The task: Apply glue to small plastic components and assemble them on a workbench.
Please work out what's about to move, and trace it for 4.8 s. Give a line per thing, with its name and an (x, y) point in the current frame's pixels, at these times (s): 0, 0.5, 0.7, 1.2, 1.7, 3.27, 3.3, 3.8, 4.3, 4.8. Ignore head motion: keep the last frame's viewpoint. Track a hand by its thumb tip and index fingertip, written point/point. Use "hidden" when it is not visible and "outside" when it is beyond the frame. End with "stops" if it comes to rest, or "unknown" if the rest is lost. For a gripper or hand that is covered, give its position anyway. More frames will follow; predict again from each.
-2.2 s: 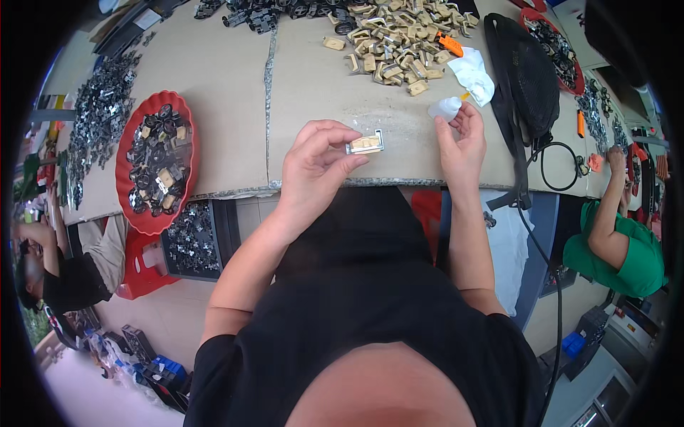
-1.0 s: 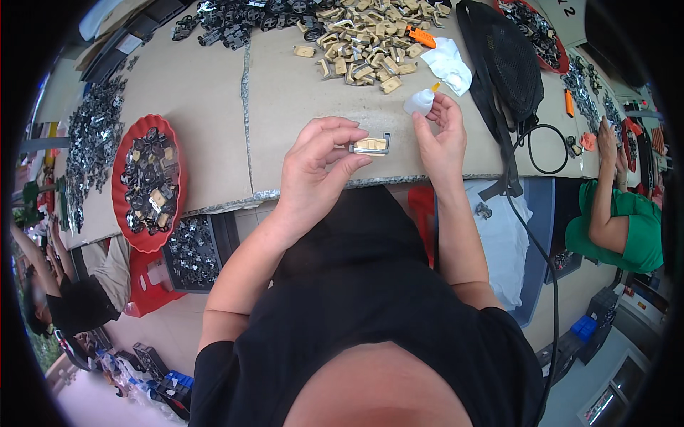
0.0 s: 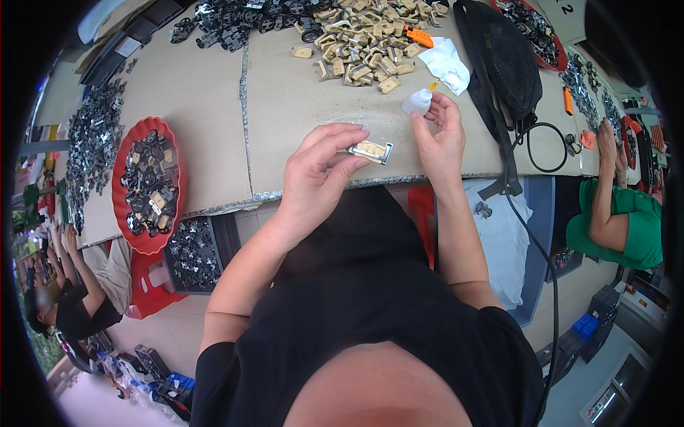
tan plastic seat with metal frame: (371, 151) (359, 147) (354, 145) (330, 133) stops
white glue bottle with yellow nozzle: (419, 101) (419, 100) (422, 103) (403, 107) (382, 124) stops
right hand: (415, 114)/(429, 94) (413, 110)/(425, 93) (417, 112)/(421, 94) (414, 107)/(410, 94) (385, 125)/(389, 109) (372, 131)/(383, 116) stops

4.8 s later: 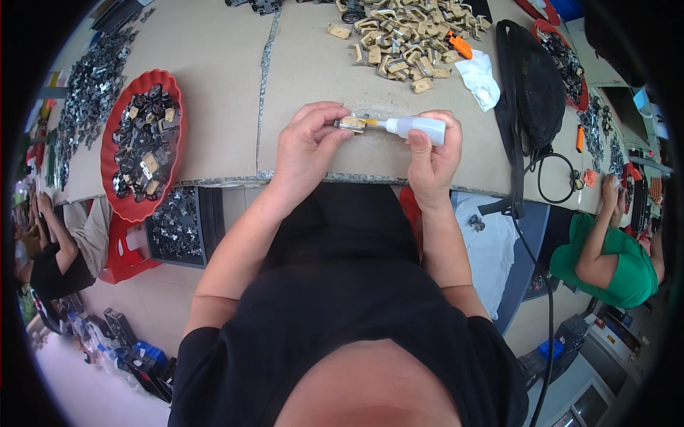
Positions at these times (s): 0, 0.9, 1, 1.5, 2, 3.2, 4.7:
tan plastic seat with metal frame: (352, 124) (353, 125) (353, 125) (354, 126) (351, 121) (317, 224) (270, 240)
white glue bottle with yellow nozzle: (409, 128) (408, 128) (407, 129) (406, 130) (426, 119) (288, 192) (251, 235)
orange lighter: (461, 46) (461, 46) (461, 46) (461, 46) (461, 46) (489, 37) (239, 212)

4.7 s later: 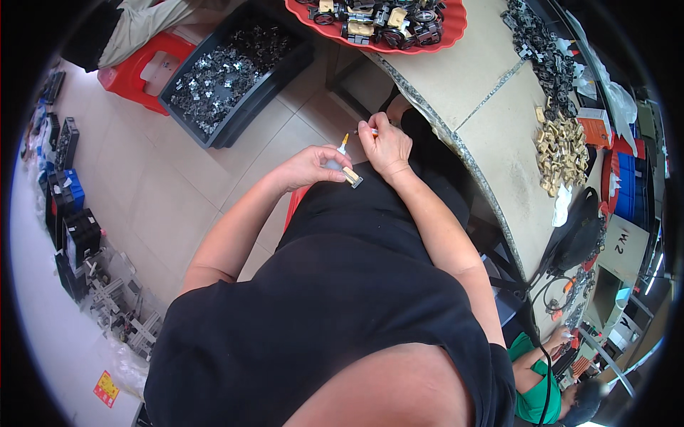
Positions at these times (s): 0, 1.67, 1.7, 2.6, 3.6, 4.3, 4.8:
tan plastic seat with metal frame: (352, 176) (356, 177) (356, 177) (357, 177) (356, 177) (343, 179) (484, 211)
white glue bottle with yellow nozzle: (338, 157) (341, 158) (341, 158) (344, 157) (343, 158) (339, 154) (495, 181)
orange lighter: (370, 131) (370, 132) (371, 132) (372, 131) (371, 133) (404, 174) (547, 230)
left hand: (343, 181)/(350, 171) (346, 180)/(355, 169) (346, 181)/(355, 169) (347, 181)/(356, 171) (348, 181)/(354, 171) (334, 184)/(343, 171) (475, 211)/(488, 201)
right hand: (361, 124)/(372, 127) (363, 124)/(371, 129) (363, 124)/(372, 129) (364, 123)/(372, 130) (363, 125)/(371, 131) (402, 178)/(401, 167) (555, 223)/(559, 220)

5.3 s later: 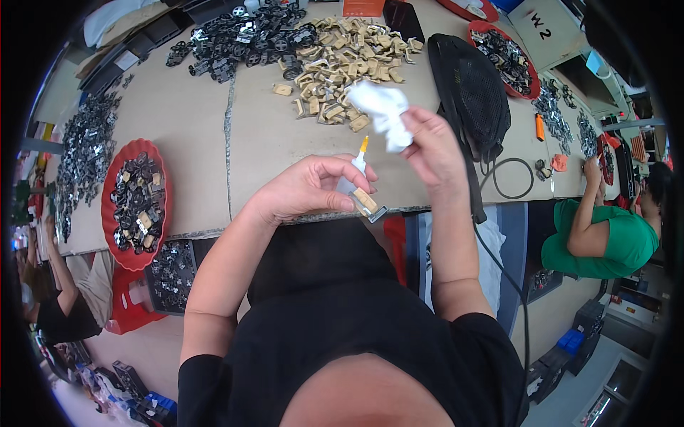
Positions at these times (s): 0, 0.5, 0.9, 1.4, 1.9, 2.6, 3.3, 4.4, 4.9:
tan plastic seat with metal frame: (368, 204) (365, 201) (330, 168) (314, 162) (293, 154) stops
white glue bottle with yellow nozzle: (355, 171) (352, 172) (312, 145) (309, 136) (365, 126) (346, 143) (342, 147) (344, 149) (367, 130)
crumpled white tissue: (383, 111) (380, 113) (423, 107) stops
left hand: (354, 213)/(368, 190) (351, 211)/(362, 190) (316, 176)/(324, 158) (305, 174)/(304, 152) (293, 164)/(288, 146) stops
right hand: (404, 116)/(391, 112) (398, 108)/(384, 108) (379, 137)/(374, 126) (316, 158)/(318, 140) (387, 115)/(371, 111) (344, 140)/(350, 125) (337, 148)/(344, 132) (332, 152)/(345, 136) (365, 133)/(373, 117)

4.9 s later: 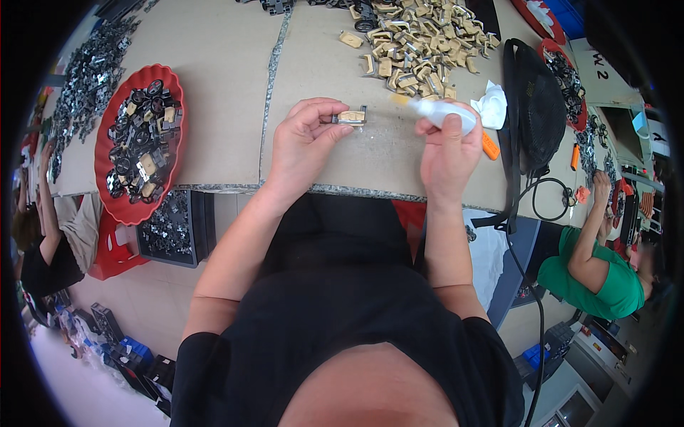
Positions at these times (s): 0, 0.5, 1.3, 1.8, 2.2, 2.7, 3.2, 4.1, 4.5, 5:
tan plastic seat with metal frame: (351, 116) (361, 119) (422, 124) (422, 125) (419, 118) (415, 116) (410, 118) (402, 124) (410, 120) (391, 127)
white glue bottle with yellow nozzle: (444, 114) (466, 128) stops
grey chassis with black wheels: hidden hidden hidden hidden hidden hidden (341, 97) (318, 118) (329, 123) (342, 131)
grey chassis with black wheels: hidden hidden (278, 1) (278, 1) (300, 31) (343, 92) (342, 84) (359, 97) stops
grey chassis with black wheels: hidden hidden hidden hidden (265, 30) (308, 70) (302, 90) stops
left hand: (346, 128)/(348, 107) (354, 127)/(357, 107) (383, 98)/(388, 69) outside outside (301, 32)/(301, 2) (340, 108)/(347, 85) (333, 123)/(332, 94) (333, 124)/(331, 104) (339, 136)/(341, 120)
right hand: (444, 118)/(453, 104) (459, 129)/(476, 121) (445, 133)/(407, 114) (449, 123)/(402, 118) (442, 119)/(403, 112) (428, 125)/(409, 116) (427, 130)/(405, 111) (418, 139)/(400, 112) (429, 121)/(399, 108) (412, 131)/(382, 108)

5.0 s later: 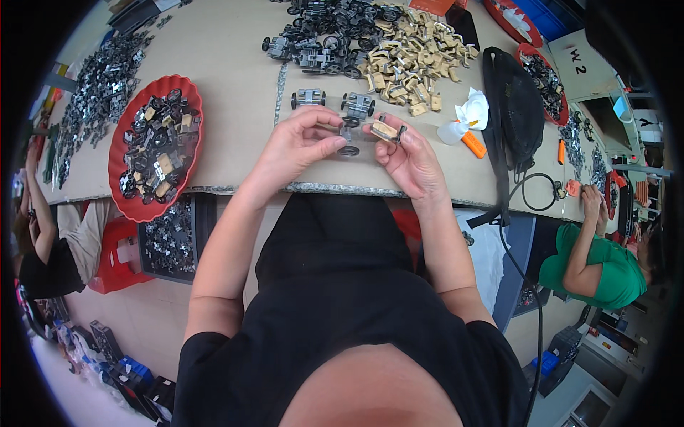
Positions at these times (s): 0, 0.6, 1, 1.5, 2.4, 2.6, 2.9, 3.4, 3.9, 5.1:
tan plastic seat with metal frame: (386, 131) (360, 141) (359, 144) (357, 145) (353, 150) (351, 150) (350, 146) (354, 148) (352, 158) (351, 155)
grey chassis with black wheels: (344, 136) (352, 141) (350, 143) (348, 144) (348, 149) (346, 149) (345, 146) (350, 149) (349, 159) (351, 160)
left hand: (342, 140)/(343, 126) (345, 148)/(346, 129) (345, 152)/(344, 132) (341, 152)/(341, 132) (341, 159)/(339, 138) (341, 161)/(338, 140) (342, 160)/(335, 139) (352, 162)/(341, 147) (337, 164)/(337, 130) (334, 166)/(345, 151)
right hand: (404, 133)/(377, 116) (369, 158)/(368, 124) (369, 161)/(366, 126) (369, 163)/(367, 129) (365, 168)/(361, 132) (363, 168)/(357, 133) (363, 164)/(358, 138) (350, 170)/(362, 152) (356, 176)/(362, 156) (362, 167)/(361, 152)

